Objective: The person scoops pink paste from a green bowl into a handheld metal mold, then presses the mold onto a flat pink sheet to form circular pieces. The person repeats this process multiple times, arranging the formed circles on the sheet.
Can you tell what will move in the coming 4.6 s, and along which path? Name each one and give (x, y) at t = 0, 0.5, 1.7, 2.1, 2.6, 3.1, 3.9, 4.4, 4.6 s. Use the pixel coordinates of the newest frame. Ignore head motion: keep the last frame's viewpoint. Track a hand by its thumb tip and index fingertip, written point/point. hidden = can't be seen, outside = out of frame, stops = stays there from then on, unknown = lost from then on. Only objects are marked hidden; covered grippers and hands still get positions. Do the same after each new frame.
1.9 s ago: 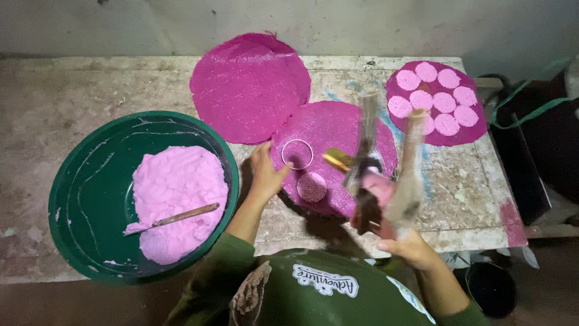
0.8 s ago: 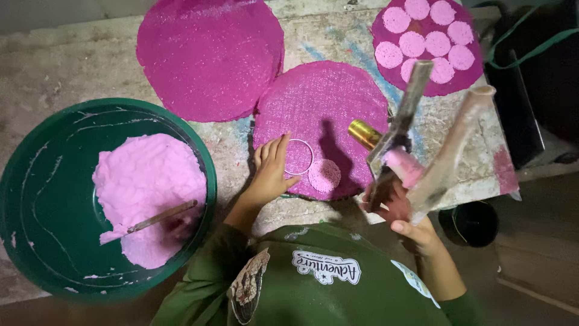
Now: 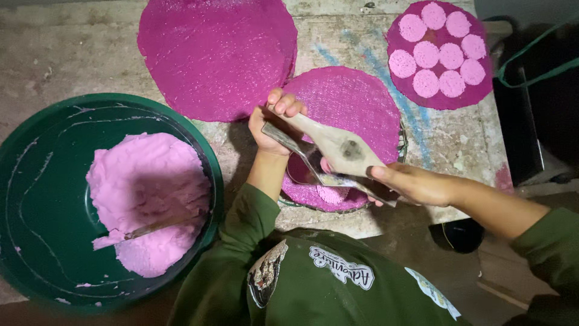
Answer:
dough press with wooden handles and brass nozzle: (337, 158) (314, 158) (314, 146) (319, 145) (414, 149) (427, 159) (330, 145) (294, 139) (299, 144)
left hand: (263, 106)/(271, 104) (238, 115)/(253, 114) (248, 93)/(258, 96) (266, 105)/(273, 91) (302, 180)/(294, 126) (279, 153)/(246, 116) (278, 123)/(283, 107) (210, 103)/(230, 113) (226, 111)/(238, 121)
right hand: (374, 170)/(373, 199) (341, 171)/(353, 197) (340, 161)/(345, 175) (348, 179)/(339, 155) (429, 196)/(398, 174) (437, 211)/(403, 186) (366, 172)/(350, 173) (314, 148)/(322, 151) (319, 152)/(335, 163)

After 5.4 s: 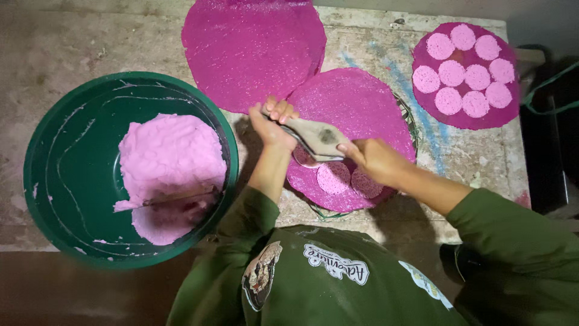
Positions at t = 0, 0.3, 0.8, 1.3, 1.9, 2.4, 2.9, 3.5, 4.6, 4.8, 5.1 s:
dough press with wooden handles and brass nozzle: (319, 139) (315, 129) (330, 129) (422, 143) (343, 263) (275, 273) (92, 180) (59, 197) (153, 176) (162, 183) (129, 180)
white plastic ring: (308, 157) (308, 157) (308, 157) (312, 142) (311, 97) stops
narrow wooden spatula: (170, 198) (170, 198) (170, 198) (170, 198) (170, 198) (170, 198) (170, 198) (148, 157) (144, 169) (166, 180) (160, 179)
left hand: (258, 99)/(269, 109) (253, 88)/(266, 100) (281, 118)/(285, 100) (308, 163)/(311, 113) (349, 254)/(351, 247) (236, 274)/(249, 265) (132, 203)/(132, 193) (83, 192)/(52, 186) (170, 183)/(142, 154) (172, 187)/(166, 161) (145, 185)/(122, 153)
right hand: (340, 144)/(350, 157) (337, 137)/(344, 143) (359, 147)/(350, 149) (441, 180)/(407, 176) (399, 285)/(422, 237) (366, 304)/(376, 264) (159, 127)/(125, 102) (163, 158)/(158, 151) (179, 167)/(187, 157) (176, 193)/(162, 184) (157, 183)/(148, 171)

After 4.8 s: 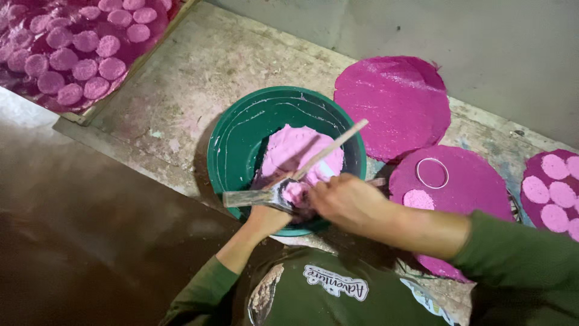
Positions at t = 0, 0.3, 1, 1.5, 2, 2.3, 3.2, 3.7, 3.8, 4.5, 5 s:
dough press with wooden handles and brass nozzle: (288, 188) (280, 175) (278, 167) (245, 140) (223, 132) (234, 153) (272, 132) (307, 167) (341, 191) (420, 264) (558, 309)
round pink mesh sheet: (450, 206) (450, 206) (450, 206) (450, 206) (450, 206) (450, 206) (450, 206) (450, 206) (450, 206) (450, 206) (441, 220)
narrow wooden spatula: (344, 187) (342, 185) (338, 180) (303, 178) (313, 145) (304, 117) (289, 136) (259, 192) stops
left hand: (294, 194)/(299, 173) (288, 184)/(288, 154) (282, 169)/(281, 152) (257, 140)/(250, 124) (238, 152)/(236, 146) (238, 185)/(246, 174) (289, 157)/(287, 149) (302, 209)/(306, 202) (322, 219)/(331, 204) (403, 277)/(416, 245) (414, 179)/(401, 164)
right hand: (326, 201)/(318, 189) (323, 187)/(320, 175) (334, 191)/(330, 182) (315, 185)/(300, 165) (323, 161)/(308, 143) (321, 128)/(305, 109) (299, 146)/(294, 144) (349, 144)/(331, 108) (402, 152)/(358, 115) (467, 320)/(505, 239) outside/(509, 321)

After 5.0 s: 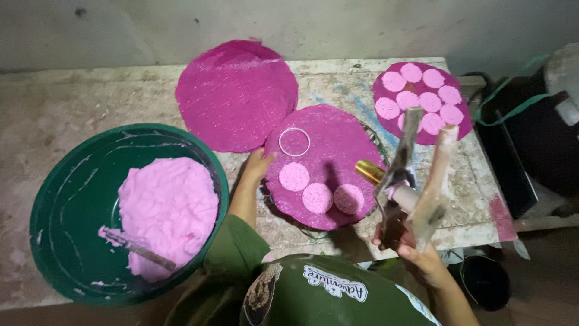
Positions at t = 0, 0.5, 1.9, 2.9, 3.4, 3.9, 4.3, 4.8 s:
dough press with wooden handles and brass nozzle: (409, 192) (403, 189) (284, 167) (298, 160) (286, 156) (357, 142) (404, 159) (417, 175)
white plastic ring: (294, 141) (294, 141) (294, 141) (294, 141) (294, 141) (288, 181) (291, 143) (294, 166)
round pink mesh sheet: (323, 166) (321, 172) (312, 157) (312, 157) (312, 157) (312, 157) (320, 169) (326, 176)
left hand: (281, 144)/(268, 136) (288, 205)/(257, 186) (222, 145)/(228, 146) (238, 139)/(247, 139) (226, 129)/(237, 130) (291, 200)/(283, 156) (276, 148)/(254, 120) (285, 196)/(285, 173)
right hand: (402, 251)/(390, 220) (394, 239)/(379, 212) (311, 173)/(326, 191) (319, 168)/(335, 185) (309, 166)/(311, 165) (382, 173)/(357, 180) (425, 192)/(390, 186) (437, 212)/(403, 201)

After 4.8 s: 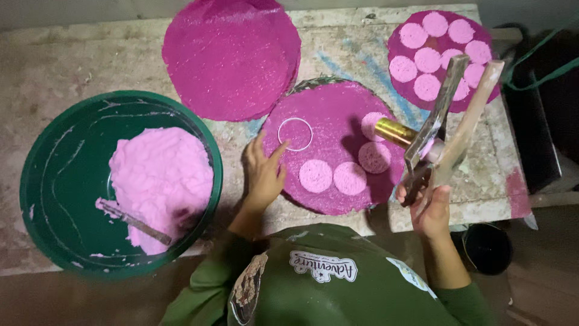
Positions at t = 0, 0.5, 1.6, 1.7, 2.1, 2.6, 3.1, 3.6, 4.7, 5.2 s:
dough press with wooden handles and brass nozzle: (432, 148) (365, 145) (299, 119) (292, 120) (301, 120) (300, 114) (348, 105) (406, 132) (267, 211) (302, 189)
white plastic ring: (295, 134) (295, 147) (294, 147) (294, 147) (294, 147) (294, 147) (292, 145) (301, 132) (326, 119) (326, 119)
left hand: (285, 167)/(285, 142) (297, 152)/(281, 120) (227, 87)/(248, 100) (218, 86)/(239, 99) (230, 90)/(249, 101) (232, 81)/(262, 82) (272, 142)/(275, 119) (296, 156)/(304, 100) (236, 226)/(263, 208) (287, 228)/(298, 213)
right hand: (451, 190)/(413, 175) (390, 176)/(368, 187) (320, 125)/(335, 131) (313, 128)/(325, 133) (322, 127)/(337, 138) (327, 123)/(336, 133) (369, 128)/(361, 144) (407, 169)/(380, 172) (381, 181)/(384, 177) (367, 233)/(367, 218)

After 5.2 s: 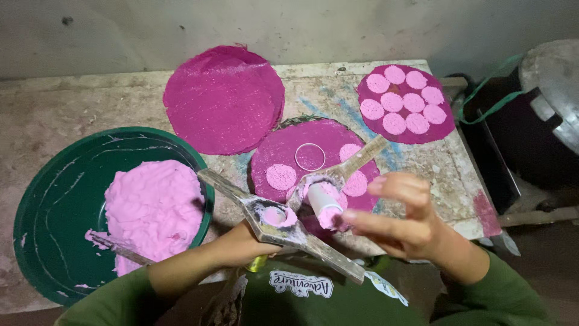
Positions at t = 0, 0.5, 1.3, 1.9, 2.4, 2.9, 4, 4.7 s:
dough press with wooden handles and brass nozzle: (289, 213) (277, 214) (146, 223) (129, 225) (148, 204) (44, 235) (44, 228) (126, 214)
narrow wooden spatula: (125, 251) (125, 251) (125, 251) (125, 251) (125, 251) (124, 223) (163, 224) (141, 194)
pink dough disc: (281, 177) (281, 177) (284, 173) (289, 172) (171, 190) (49, 240) (47, 236) hidden
left hand: (276, 250)/(286, 236) (265, 248)/(272, 237) (177, 242)/(175, 231) (168, 246)/(151, 228) (180, 204)/(134, 182) (76, 218)/(47, 217) (69, 222)/(27, 219) (149, 214)/(123, 193)
right hand: (344, 236)/(342, 219) (333, 228)/(308, 220) (290, 172)/(283, 166) (290, 178)/(286, 164) (192, 181)/(182, 166) (143, 225)/(137, 217) (178, 226)/(189, 214) (145, 212)/(136, 205)

